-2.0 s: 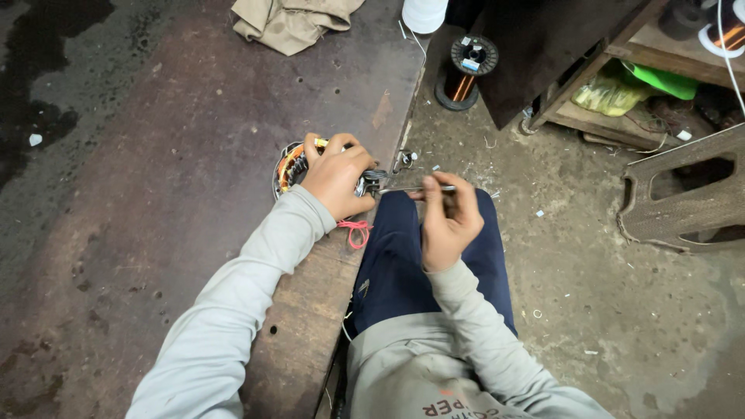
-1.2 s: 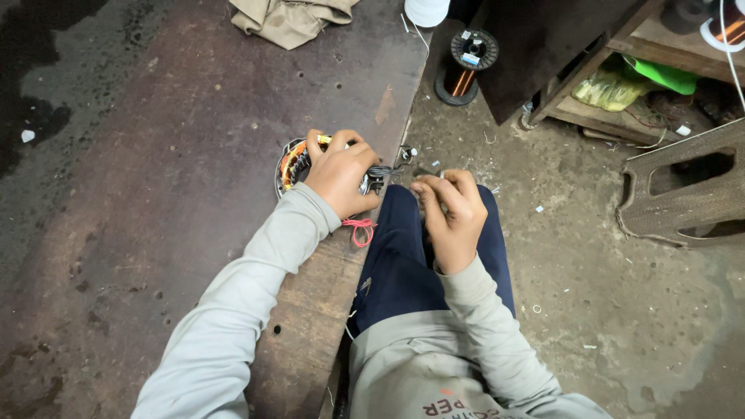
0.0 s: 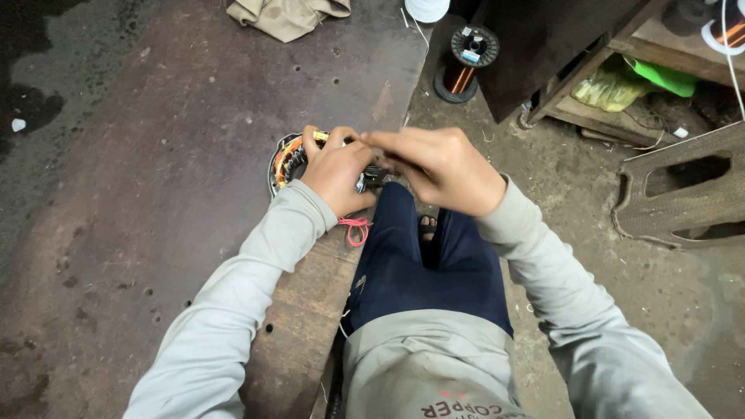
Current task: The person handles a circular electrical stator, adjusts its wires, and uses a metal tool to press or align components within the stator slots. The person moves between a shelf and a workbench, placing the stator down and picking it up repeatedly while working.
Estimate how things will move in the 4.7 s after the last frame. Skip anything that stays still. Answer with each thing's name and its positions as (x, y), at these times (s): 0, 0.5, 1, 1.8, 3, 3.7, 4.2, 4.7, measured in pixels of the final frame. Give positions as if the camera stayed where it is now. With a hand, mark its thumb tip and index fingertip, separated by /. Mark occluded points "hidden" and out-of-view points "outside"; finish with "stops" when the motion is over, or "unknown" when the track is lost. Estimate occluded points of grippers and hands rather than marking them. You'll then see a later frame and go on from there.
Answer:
metal open-end wrench: (380, 163) (368, 164) (414, 185) (412, 181) (405, 191) (416, 187) (406, 166) (395, 200)
right hand: (397, 170)/(371, 142) (373, 172)/(359, 154) (437, 188)/(436, 186) (438, 185)/(443, 180) (419, 200)/(422, 197) (439, 199)/(445, 194) (423, 168)/(423, 158) (401, 208)/(404, 208)

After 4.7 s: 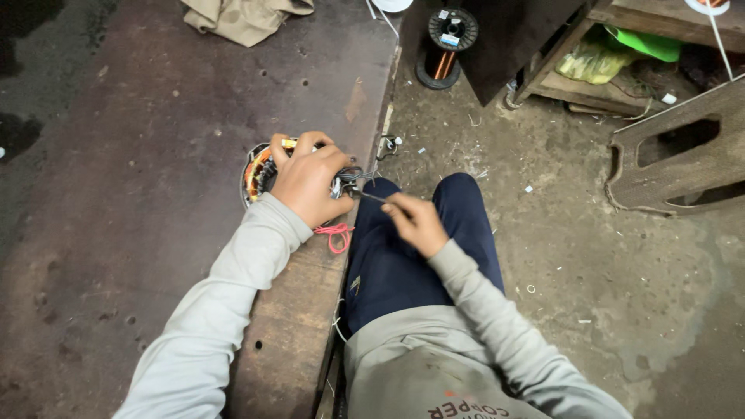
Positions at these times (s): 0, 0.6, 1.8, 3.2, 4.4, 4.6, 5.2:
metal open-end wrench: (378, 199) (396, 191) (376, 210) (377, 208) (394, 211) (425, 201) (385, 189)
right hand: (385, 207)/(388, 206) (417, 202)/(421, 196) (386, 221)/(388, 225) (384, 220)/(392, 226) (397, 228)/(389, 230) (431, 222)/(428, 211) (403, 181)/(389, 178)

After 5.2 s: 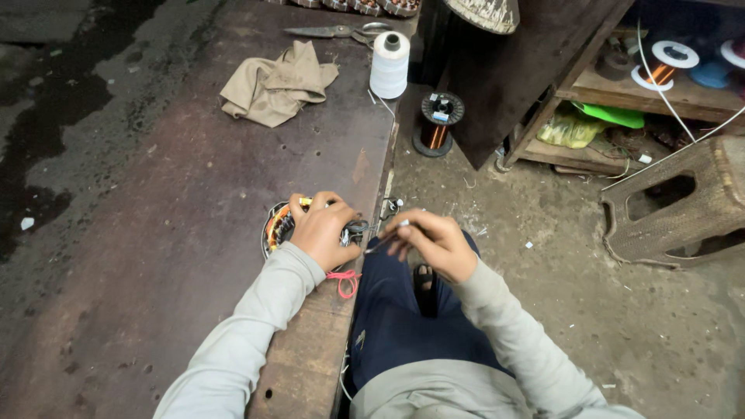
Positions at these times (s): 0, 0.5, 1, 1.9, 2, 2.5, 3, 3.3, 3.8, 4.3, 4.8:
metal open-end wrench: (387, 236) (370, 215) (385, 220) (416, 257) (424, 254) (371, 222) (364, 221) (392, 228) (387, 256) (406, 236) (366, 216)
right hand: (402, 229)/(389, 227) (377, 206)/(369, 205) (402, 215)/(396, 212) (440, 266)/(433, 262) (445, 255)/(439, 252) (374, 220)/(374, 216) (365, 221)/(368, 215) (411, 221)/(407, 222) (401, 271)/(398, 273) (422, 237)/(418, 232) (367, 219)/(371, 213)

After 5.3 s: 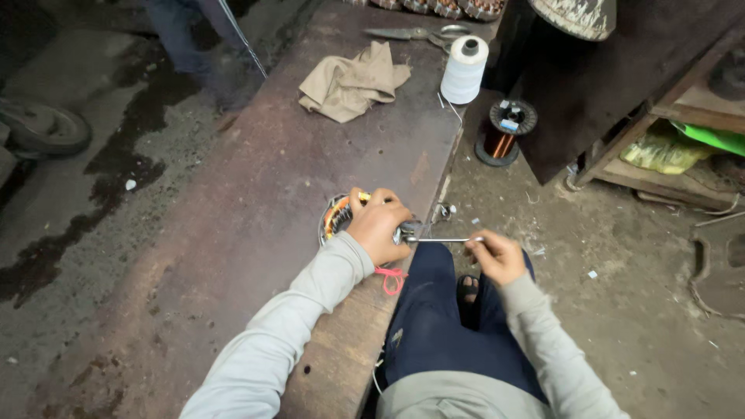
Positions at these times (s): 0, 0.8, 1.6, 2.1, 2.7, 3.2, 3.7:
metal open-end wrench: (445, 240) (450, 253) (443, 234) (445, 244) (455, 258) (489, 260) (484, 264)
left hand: (404, 250)/(406, 225) (405, 248)/(407, 224) (404, 248)/(409, 223) (404, 248)/(409, 224) (401, 249)/(407, 223) (312, 213)/(314, 206) (317, 234)/(322, 232)
right hand: (468, 243)/(464, 244) (481, 266)/(477, 260) (464, 234)/(470, 233) (470, 248)/(466, 250) (477, 281)/(465, 274) (532, 266)/(509, 257) (529, 266)/(505, 255)

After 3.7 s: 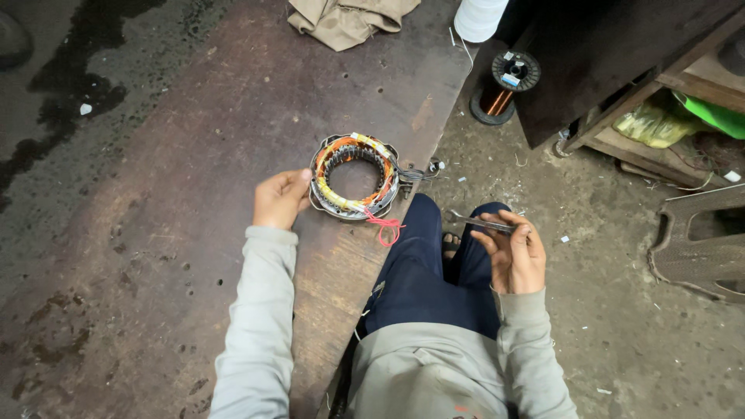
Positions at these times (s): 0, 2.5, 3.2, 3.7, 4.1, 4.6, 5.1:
metal open-end wrench: (482, 222) (465, 259) (437, 231) (455, 243) (406, 232) (410, 228) (369, 247)
right hand: (528, 227)/(505, 214) (474, 283)/(454, 261) (447, 250)/(443, 239) (443, 251)/(443, 235) (419, 255)/(420, 242) (424, 251)/(424, 238) (391, 263)/(381, 246)

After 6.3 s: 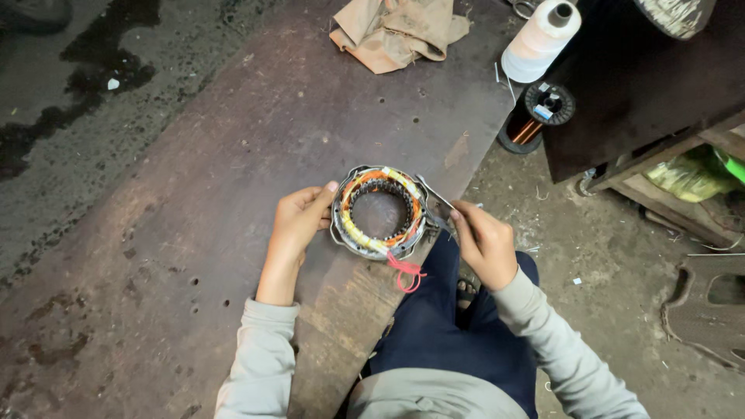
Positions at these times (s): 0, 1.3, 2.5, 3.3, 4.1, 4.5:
metal open-end wrench: (440, 198) (426, 179) (448, 226) (456, 242) (440, 246) (478, 264)
left hand: (334, 188)/(340, 195) (345, 184)/(348, 189) (348, 169)/(345, 174) stops
right hand: (455, 216)/(454, 206) (441, 188)/(438, 180) (467, 236)/(464, 225) (472, 256)/(474, 249) (444, 258)/(441, 253) (499, 282)/(508, 276)

